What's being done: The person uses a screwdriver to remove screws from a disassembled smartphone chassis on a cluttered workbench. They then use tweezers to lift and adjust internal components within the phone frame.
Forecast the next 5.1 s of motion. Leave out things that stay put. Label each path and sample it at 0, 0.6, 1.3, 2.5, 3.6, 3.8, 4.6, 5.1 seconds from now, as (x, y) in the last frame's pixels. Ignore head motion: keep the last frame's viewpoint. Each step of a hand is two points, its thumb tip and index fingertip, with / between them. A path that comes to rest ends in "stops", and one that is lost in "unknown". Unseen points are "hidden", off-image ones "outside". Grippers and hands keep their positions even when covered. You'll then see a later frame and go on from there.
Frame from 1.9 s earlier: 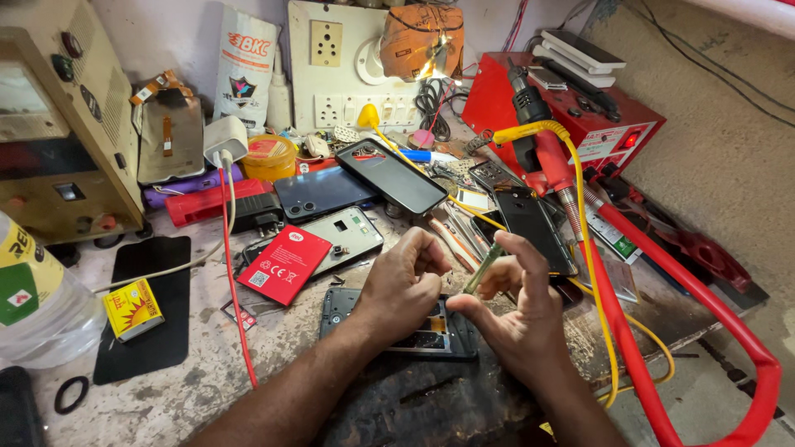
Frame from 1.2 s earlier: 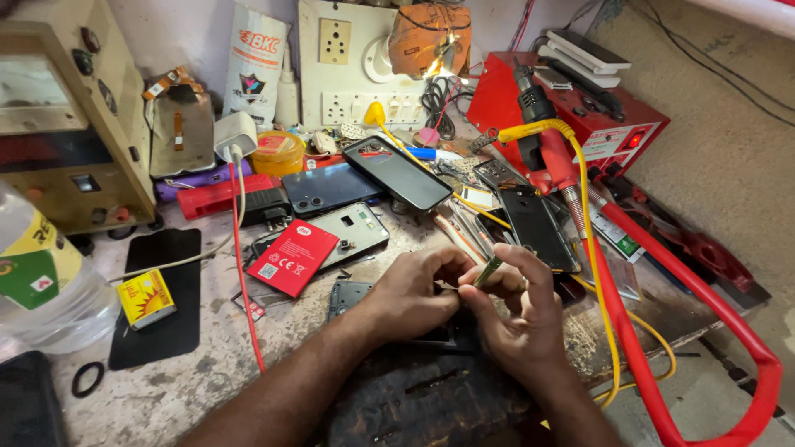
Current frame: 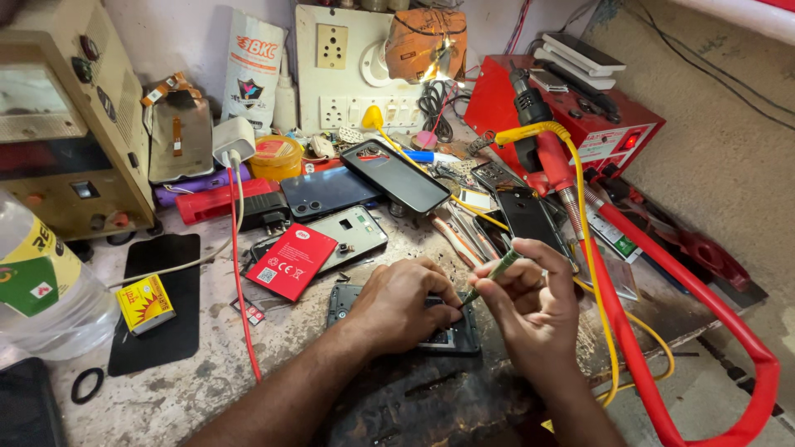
green precision screwdriver: (493, 274) (507, 269) (525, 266) (479, 288) (504, 273) (499, 271) stops
left hand: (456, 322)/(455, 309) (457, 318)/(454, 309) (449, 265)/(464, 258) (463, 360)/(459, 296) (489, 309)/(502, 303) (487, 312)/(488, 307) (484, 309)/(495, 298) (471, 333)/(468, 305)
right hand: (481, 285)/(519, 237) (498, 283)/(547, 232) (507, 280)/(568, 232) (466, 317)/(492, 265) (493, 283)/(511, 262) (495, 282)/(512, 263) (484, 280)/(499, 253) (475, 290)/(505, 247)

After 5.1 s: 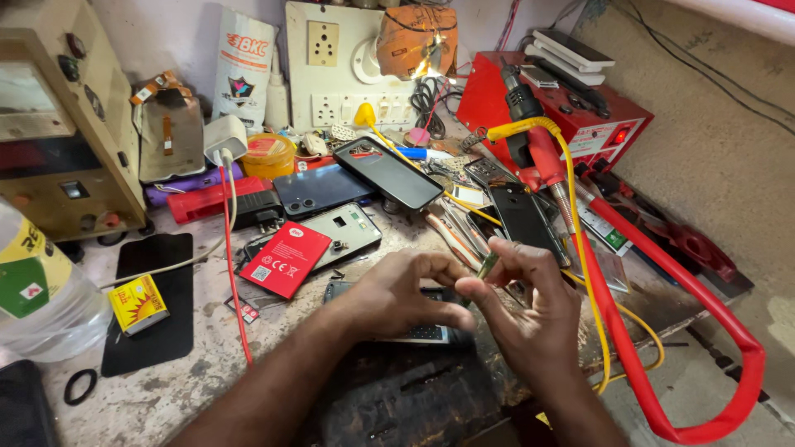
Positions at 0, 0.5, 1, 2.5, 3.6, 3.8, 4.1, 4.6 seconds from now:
green precision screwdriver: (486, 268) (481, 287) (473, 280) (531, 270) (499, 292) (494, 294) (485, 286) (480, 280)
left hand: (465, 329)/(462, 301) (448, 341)/(447, 316) (446, 340)/(449, 324) (449, 260)/(450, 264) (449, 364)/(444, 324) (446, 363)/(442, 323) (472, 349)/(469, 310) (480, 320)/(485, 316)
right hand: (468, 286)/(497, 244) (460, 310)/(498, 255) (469, 305)/(488, 253) (520, 280)/(582, 239) (478, 311)/(529, 257) (471, 314)/(522, 260) (474, 305)/(500, 269) (485, 292)/(491, 274)

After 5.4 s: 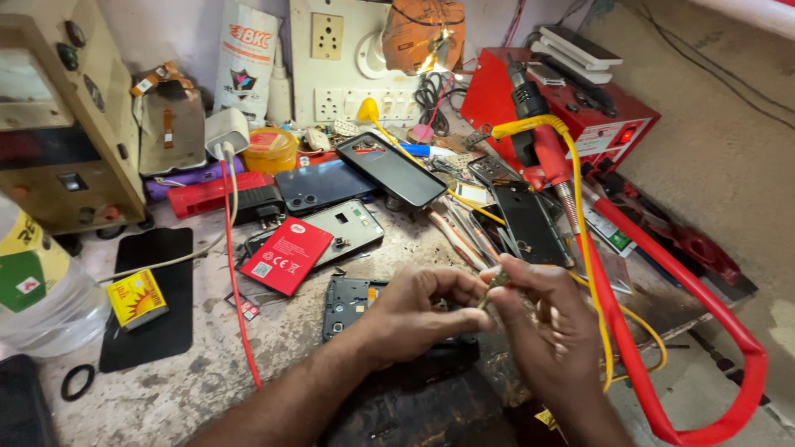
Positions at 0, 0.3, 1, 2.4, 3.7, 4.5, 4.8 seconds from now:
green precision screwdriver: (492, 288) (493, 306) (494, 294) (508, 313) (506, 299) (501, 324) (501, 324)
metal tweezers: hidden hidden hidden hidden hidden (571, 284) (580, 365)
left hand: (486, 323)/(494, 305) (486, 330)/(483, 317) (449, 359)/(452, 327) (455, 354)/(455, 343) (429, 244)/(436, 252) (464, 370)/(455, 286) (458, 366)/(457, 278)
right hand: (497, 298)/(510, 270) (500, 299)/(512, 274) (470, 308)/(507, 260) (483, 327)/(534, 276) (511, 295)/(523, 293) (556, 288)/(566, 254) (554, 347)/(561, 330)

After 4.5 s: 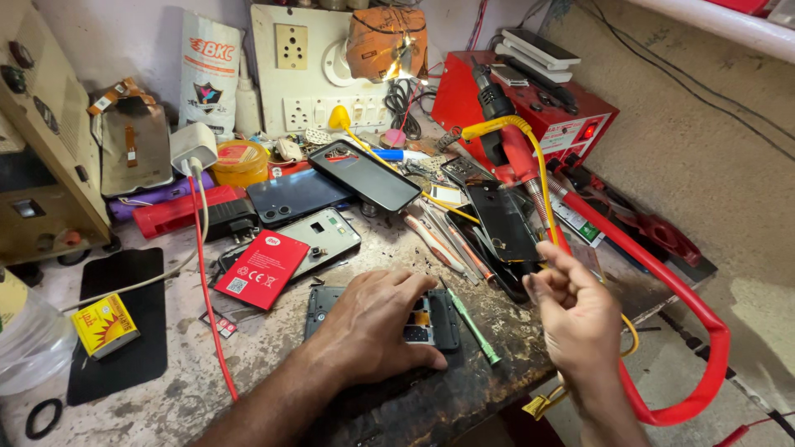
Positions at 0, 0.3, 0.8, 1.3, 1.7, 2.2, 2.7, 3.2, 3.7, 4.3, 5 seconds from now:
open black smartphone chassis: (383, 319) (386, 316) (388, 318) (391, 312) (393, 320) (393, 328) (401, 322) (431, 311) (450, 304) (459, 300) (429, 285)
green precision screwdriver: (470, 322) (470, 322) (474, 304) (482, 281) stops
metal tweezers: (544, 276) (558, 355) (519, 375) (584, 369) (566, 357) (531, 345) (527, 374) (535, 395) (564, 389) (541, 385) (483, 406)
left hand: (444, 370)/(431, 287) (438, 366)/(433, 278) (440, 369)/(439, 284) (446, 358)/(442, 276) (438, 375)/(439, 286) (431, 388)/(436, 303) (434, 382)/(445, 298) (449, 365)/(471, 286) (440, 321)/(465, 305) (474, 325)/(446, 273) (368, 238)/(459, 262)
right hand: (531, 281)/(538, 247) (532, 339)/(538, 322) (491, 337)/(501, 309) (527, 334)/(518, 323) (500, 327)/(501, 313) (509, 307)/(513, 299) (478, 348)/(488, 329) (488, 354)/(509, 344) (515, 343)/(536, 334) (498, 331)/(530, 333) (470, 355)/(476, 361)

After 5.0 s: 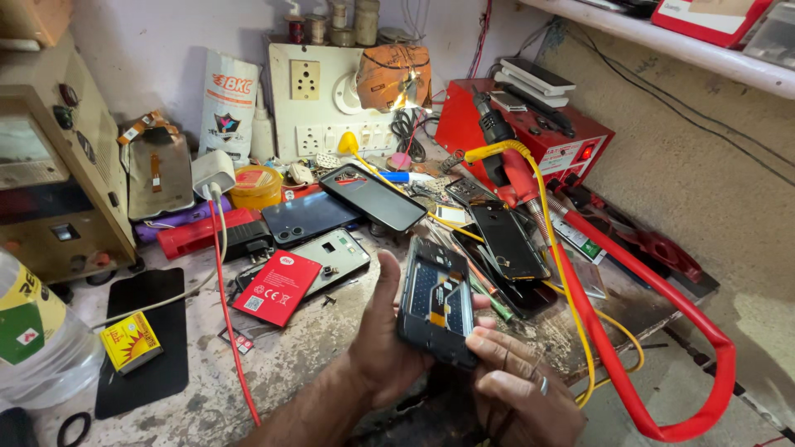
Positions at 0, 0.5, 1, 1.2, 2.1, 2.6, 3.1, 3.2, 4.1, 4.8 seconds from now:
open black smartphone chassis: (437, 299) (437, 287) (432, 288) (431, 287) (418, 280) (411, 280) (418, 278) stops
metal tweezers: (492, 416) (571, 400) (525, 391) (515, 390) (500, 394) (461, 381) (530, 389) (534, 388) (497, 382) (504, 386)
left hand: (379, 255)/(465, 277) (390, 248)/(463, 260) (385, 251)/(455, 260) (381, 250)/(452, 258) (378, 254)/(447, 270) (369, 255)/(433, 264) (375, 249)/(435, 254) (374, 250)/(437, 255) (377, 253)/(439, 263) (381, 255)/(441, 266)
right hand: (478, 366)/(484, 372) (545, 373)/(526, 338) (494, 373)/(513, 362) (482, 376)/(501, 365) (458, 366)/(466, 356) (431, 372)/(437, 357) (474, 366)/(488, 361) (472, 365)/(486, 359) (448, 363)/(460, 356) (456, 364)/(462, 360)

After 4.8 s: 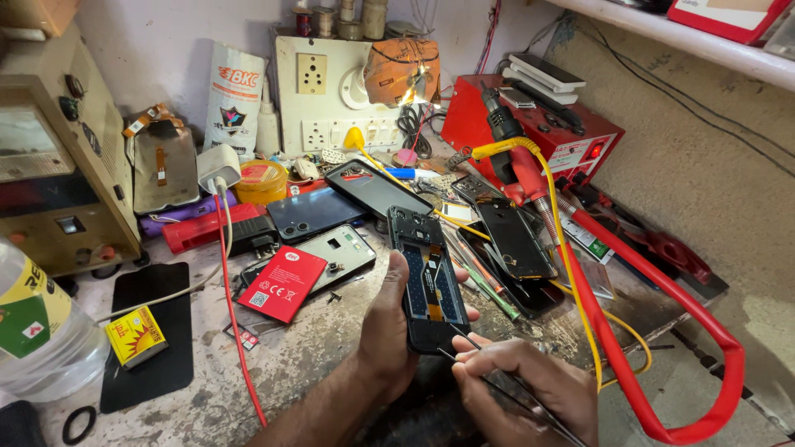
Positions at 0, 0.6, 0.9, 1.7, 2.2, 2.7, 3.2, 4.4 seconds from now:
metal tweezers: (513, 389) (479, 381) (579, 378) (576, 347) (538, 372) (526, 306) (514, 304) (520, 301)
left hand: (389, 255)/(450, 267) (398, 258)/(463, 278) (401, 251)/(462, 259) (427, 273)/(455, 246) (423, 279)/(446, 254) (427, 276)/(451, 261) (417, 269)/(437, 256) (427, 271)/(447, 258)
right hand: (464, 366)/(471, 362) (447, 365)/(451, 345) (526, 341)/(533, 321) (518, 337)/(546, 324) (490, 343)/(503, 347) (500, 316)/(509, 305) (490, 313)/(498, 301) (501, 317)/(503, 296)

